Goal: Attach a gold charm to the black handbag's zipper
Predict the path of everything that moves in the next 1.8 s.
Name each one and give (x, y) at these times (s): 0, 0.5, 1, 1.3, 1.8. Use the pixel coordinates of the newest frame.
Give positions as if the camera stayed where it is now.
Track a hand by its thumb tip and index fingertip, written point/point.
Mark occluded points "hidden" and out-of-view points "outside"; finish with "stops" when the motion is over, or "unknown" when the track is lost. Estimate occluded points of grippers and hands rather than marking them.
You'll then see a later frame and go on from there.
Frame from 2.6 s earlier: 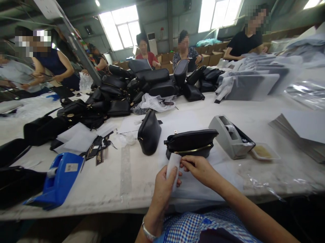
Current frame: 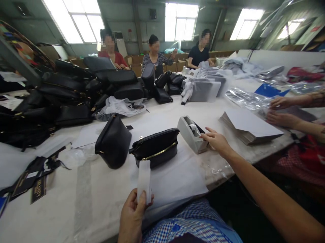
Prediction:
right hand: (202, 133)/(201, 136) (209, 146)/(207, 148) (177, 184)/(175, 187) (147, 192)/(150, 201) (153, 190)/(147, 195)

